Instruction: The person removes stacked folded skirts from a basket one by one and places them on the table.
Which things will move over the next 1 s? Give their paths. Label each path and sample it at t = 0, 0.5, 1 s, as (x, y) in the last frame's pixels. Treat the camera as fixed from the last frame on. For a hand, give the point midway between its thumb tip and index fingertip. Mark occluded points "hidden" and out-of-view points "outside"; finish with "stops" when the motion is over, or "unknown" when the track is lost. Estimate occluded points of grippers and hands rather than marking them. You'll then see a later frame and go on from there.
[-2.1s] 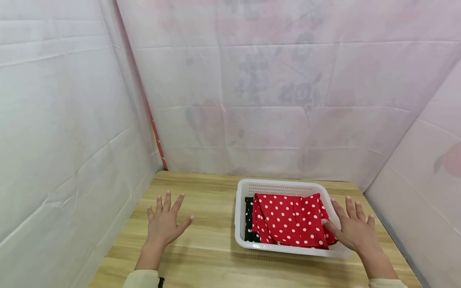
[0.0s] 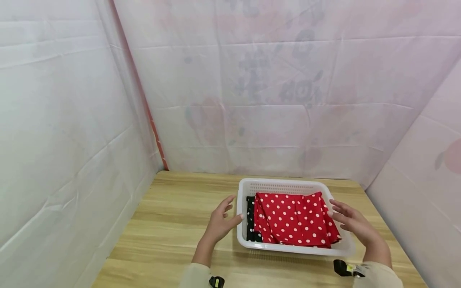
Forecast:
left hand: (244, 207) (262, 208) (268, 209)
right hand: (338, 209) (327, 211) (321, 212)

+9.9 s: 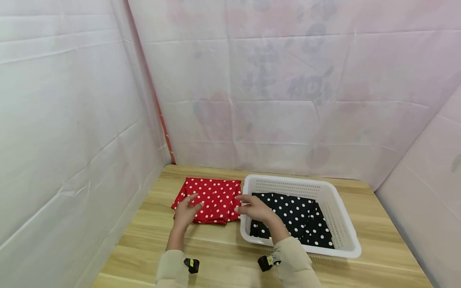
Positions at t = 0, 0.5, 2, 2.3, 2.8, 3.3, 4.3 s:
left hand: (203, 200) (222, 201) (268, 203) (273, 205) (278, 216) (279, 221) (282, 219)
right hand: (239, 205) (261, 208) (318, 209) (324, 212) (326, 214) (324, 214) (318, 215)

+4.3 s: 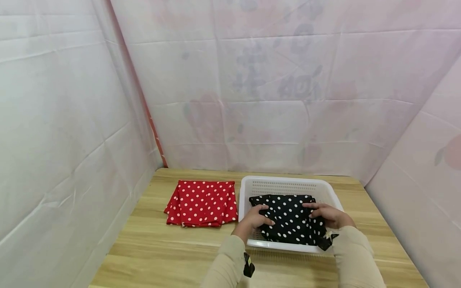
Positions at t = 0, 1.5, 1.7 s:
black polka-dot skirt: (290, 218) (288, 204) (283, 207)
left hand: (277, 218) (267, 201) (261, 203)
right hand: (312, 213) (316, 195) (313, 199)

